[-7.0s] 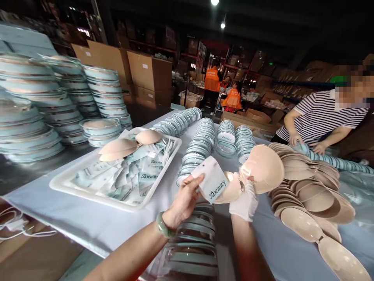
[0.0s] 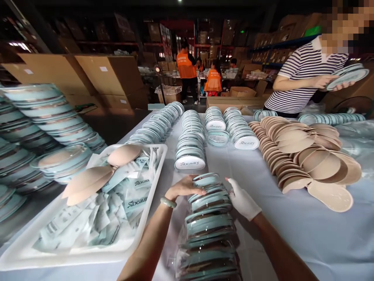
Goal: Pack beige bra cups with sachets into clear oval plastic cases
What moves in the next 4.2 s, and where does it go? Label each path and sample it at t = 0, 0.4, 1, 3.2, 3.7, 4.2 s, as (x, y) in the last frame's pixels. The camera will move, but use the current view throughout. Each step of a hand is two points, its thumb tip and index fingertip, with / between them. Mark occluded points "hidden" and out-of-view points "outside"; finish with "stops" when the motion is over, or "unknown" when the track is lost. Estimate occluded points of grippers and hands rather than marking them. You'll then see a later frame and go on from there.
clear oval plastic case: (209, 195) (210, 198) (219, 198) stops
clear oval plastic case: (209, 222) (209, 222) (213, 225) (209, 238) (212, 238) (212, 257)
left hand: (207, 194)/(211, 182) (206, 193)/(204, 178) (201, 213)/(202, 226) (205, 264)/(210, 226) (209, 260)/(213, 229) (202, 269)/(197, 225)

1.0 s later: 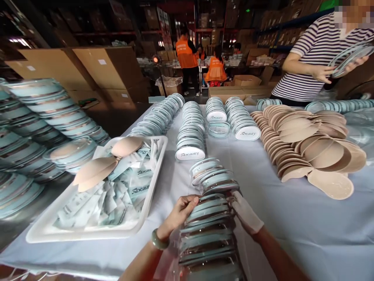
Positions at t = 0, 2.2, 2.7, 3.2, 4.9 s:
clear oval plastic case: (209, 208) (205, 218) (207, 218) (207, 233) (207, 233)
left hand: (200, 198)/(201, 210) (202, 241)/(208, 210) (206, 237)/(211, 212) (199, 244)/(196, 208) outside/(202, 261)
right hand: (227, 200)/(226, 201) (230, 241)/(231, 246) (195, 254)/(199, 253) (235, 259)/(236, 255) (242, 257)/(241, 257)

